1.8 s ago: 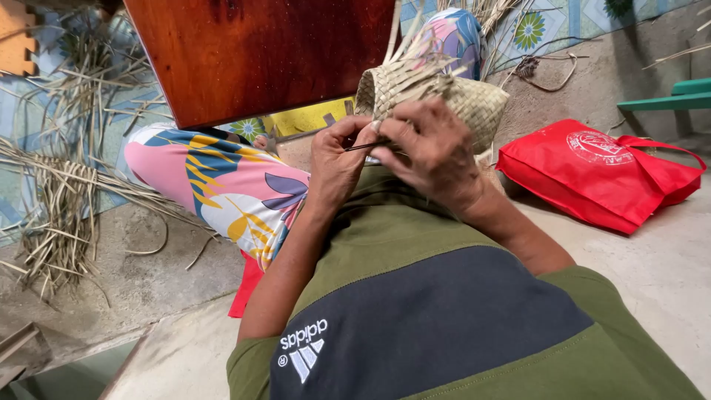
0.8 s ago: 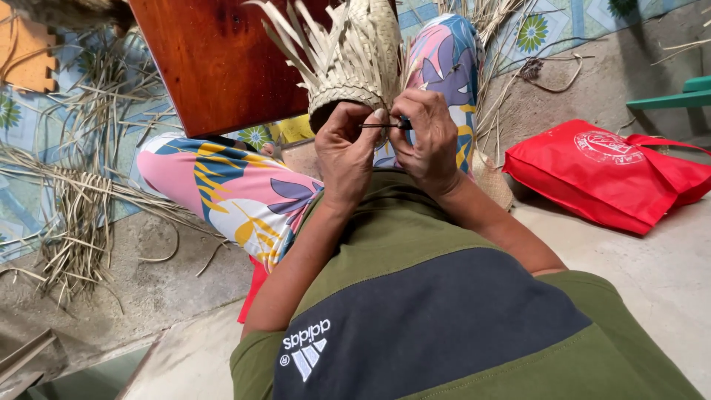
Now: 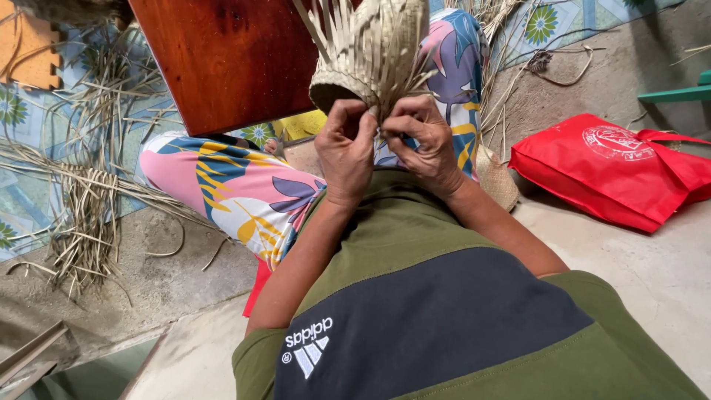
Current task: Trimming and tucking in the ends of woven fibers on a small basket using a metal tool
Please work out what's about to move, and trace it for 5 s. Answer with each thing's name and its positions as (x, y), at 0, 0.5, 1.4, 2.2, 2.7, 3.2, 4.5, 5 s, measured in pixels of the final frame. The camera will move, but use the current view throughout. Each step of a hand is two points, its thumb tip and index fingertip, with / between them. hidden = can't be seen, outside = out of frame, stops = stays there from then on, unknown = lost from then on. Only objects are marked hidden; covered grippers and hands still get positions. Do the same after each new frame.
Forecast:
small woven fiber basket: (367, 56) (385, 50) (382, 64) (375, 66) (378, 62) (379, 65) (347, 64) (345, 62)
thin metal tool with dark handle: (400, 136) (406, 118) (417, 83) (400, 83) (400, 87) (394, 92) (394, 114) (401, 103)
left hand: (370, 109)/(370, 112) (362, 102)/(362, 104) (360, 110)/(366, 104) (352, 107)/(356, 101) (357, 111)/(359, 104) (361, 110)/(360, 105) (394, 98)/(392, 105) (377, 99)/(375, 101)
right hand: (382, 128)/(382, 132) (380, 163)/(377, 158) (387, 97)/(387, 89) (374, 94)/(375, 92) (376, 95)/(377, 93) (373, 102)/(373, 102) (391, 95)/(390, 90) (393, 103)/(393, 91)

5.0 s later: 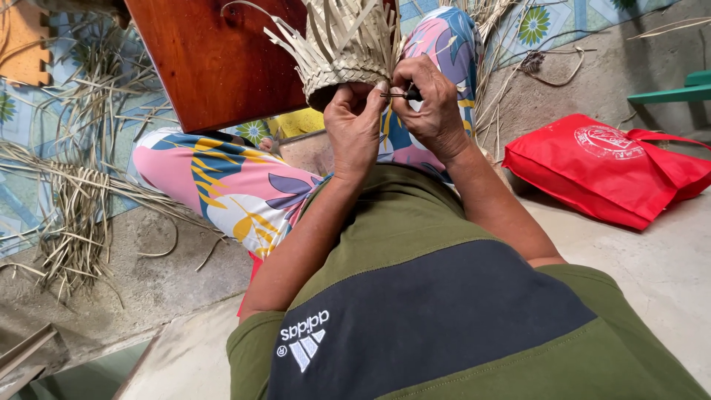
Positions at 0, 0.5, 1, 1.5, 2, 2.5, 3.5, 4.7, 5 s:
small woven fiber basket: (349, 53) (412, 41) (423, 30) (349, 41) (372, 49) (373, 48) (370, 51) stops
thin metal tool with dark handle: (404, 96) (458, 101) (470, 97) (394, 99) (390, 119) (386, 95) (381, 92) (428, 72) (400, 100)
left hand: (380, 91)/(378, 93) (437, 89)/(433, 88) (443, 78)/(439, 82) (363, 88)/(362, 95) (347, 85)/(345, 87) (344, 87)/(347, 79) (341, 82)/(343, 78) (358, 112)/(360, 95) (358, 110)/(360, 92)
right hand: (396, 95)/(396, 83) (452, 92)/(449, 92) (459, 90)/(455, 87) (378, 108)/(386, 98) (371, 125)/(369, 123) (393, 90)/(389, 88) (394, 92)/(389, 89) (417, 80)/(418, 70) (398, 98)/(393, 91)

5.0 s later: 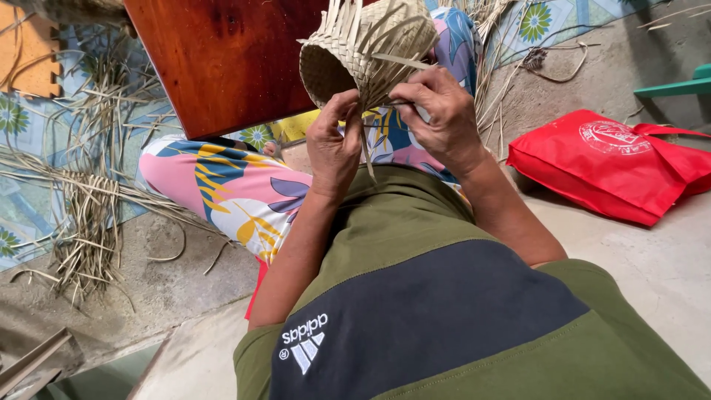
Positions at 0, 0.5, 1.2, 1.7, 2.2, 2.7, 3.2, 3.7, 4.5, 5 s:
small woven fiber basket: (367, 53) (371, 55) (365, 66) (365, 58) (363, 59) (362, 60) (363, 65) (356, 67) (345, 72) (354, 72)
thin metal tool with dark handle: (402, 103) (386, 114) (373, 88) (369, 78) (359, 79) (356, 81) (357, 85) (359, 82) (368, 23) (357, 76)
left hand: (359, 115)/(360, 97) (358, 112)/(365, 102) (336, 81)/(340, 67) (344, 74)/(348, 69) (340, 73)/(344, 69) (340, 73)/(344, 68) (339, 75)/(343, 73) (342, 78)/(344, 75) (335, 118)/(338, 87) (330, 105)/(339, 88)
right hand: (400, 101)/(394, 94) (388, 105)/(385, 99) (369, 88)/(374, 82) (368, 80)/(370, 72) (357, 78)/(358, 75) (362, 80)/(359, 76) (351, 87)/(361, 76) (369, 84)/(369, 81) (355, 49)/(347, 42) (344, 87)/(336, 83)

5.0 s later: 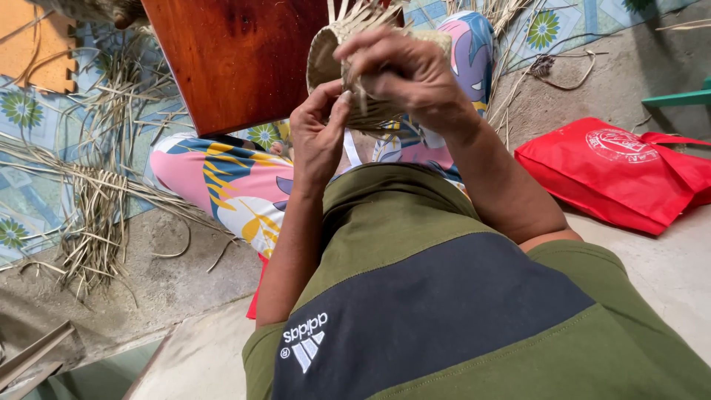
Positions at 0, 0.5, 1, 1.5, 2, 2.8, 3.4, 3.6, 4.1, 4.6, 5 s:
small woven fiber basket: (372, 69) (377, 104) (405, 113) (421, 109) (409, 112) (413, 112) (426, 113) stops
thin metal tool with dark handle: (375, 73) (364, 115) (444, 86) (470, 45) (439, 76) (401, 113) (407, 113) (410, 114) (415, 114) (407, 116) (405, 116)
left hand: (347, 101)/(356, 85) (338, 111)/(345, 111) (343, 118)/(351, 120) (370, 123)/(375, 123) (360, 113)/(372, 113) (370, 117)/(382, 115) (381, 110)/(391, 113) (381, 122)/(377, 107) (371, 124)/(370, 118) (347, 138)/(345, 112) (364, 143)/(360, 138)
right hand: (363, 83)/(357, 78) (363, 102)/(370, 99) (433, 91)/(420, 80) (482, 59)/(471, 40) (437, 94)/(421, 91) (430, 108)/(416, 105) (425, 115)/(399, 80) (421, 111)/(411, 82) (414, 121)/(406, 100) (406, 121)/(402, 106) (408, 118)/(404, 100)

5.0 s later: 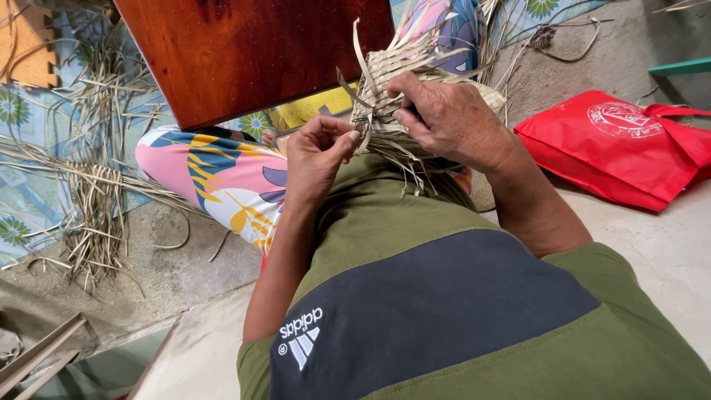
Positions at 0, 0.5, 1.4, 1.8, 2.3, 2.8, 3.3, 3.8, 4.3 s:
left hand: (356, 136)/(351, 131) (357, 131)/(354, 124) (357, 133)/(357, 126) (361, 130)/(359, 124) (371, 125)/(366, 120) (374, 123)/(371, 118) (359, 116)/(351, 117) (336, 130)/(324, 113) (356, 132)/(354, 127)
right hand: (401, 108)/(395, 89) (408, 113)/(403, 99) (413, 115)/(405, 98) (414, 112)/(408, 98) (417, 113)/(408, 94) (418, 111)/(408, 98) (409, 112)/(405, 98) (409, 112)/(402, 98) (405, 121)/(403, 108)

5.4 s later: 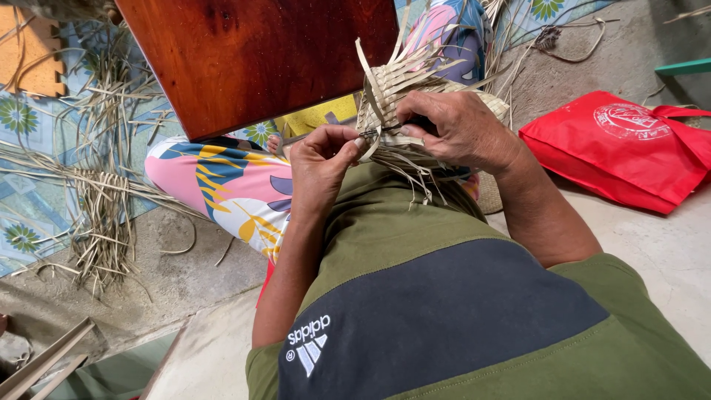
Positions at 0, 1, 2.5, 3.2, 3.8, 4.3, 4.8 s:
small woven fiber basket: (424, 111) (433, 107) (430, 104) (431, 103) (437, 106) stops
thin metal tool with dark handle: (391, 127) hidden (477, 96) (441, 106) (412, 114) (402, 120) hidden
left hand: (364, 144)/(357, 137) (378, 130)/(374, 126) (371, 121)/(371, 129) (381, 131)/(386, 115) (382, 127)/(394, 118) (390, 132)/(392, 119) (344, 126)/(346, 116)
right hand: (403, 128)/(403, 122) (429, 130)/(429, 132) (494, 103)/(488, 95) (450, 103)/(446, 103) (424, 115)/(417, 109) (417, 120)/(409, 112) (409, 119)/(412, 121)

